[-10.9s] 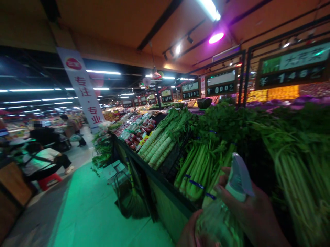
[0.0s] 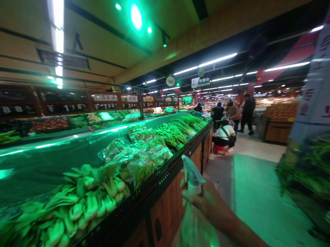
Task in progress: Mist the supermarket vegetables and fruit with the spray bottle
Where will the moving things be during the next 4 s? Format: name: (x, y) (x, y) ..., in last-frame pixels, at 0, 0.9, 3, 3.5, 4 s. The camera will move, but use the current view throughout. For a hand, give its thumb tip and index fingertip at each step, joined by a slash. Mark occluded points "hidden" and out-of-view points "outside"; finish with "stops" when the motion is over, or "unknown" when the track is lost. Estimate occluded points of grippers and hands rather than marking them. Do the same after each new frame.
clear spray bottle with white nozzle: (195, 209) (222, 182) (202, 143) (198, 143) (198, 143)
right hand: (183, 193)/(182, 187) (214, 180)/(212, 174) (199, 143)/(198, 140) (195, 143)/(193, 139) (192, 141)/(191, 138)

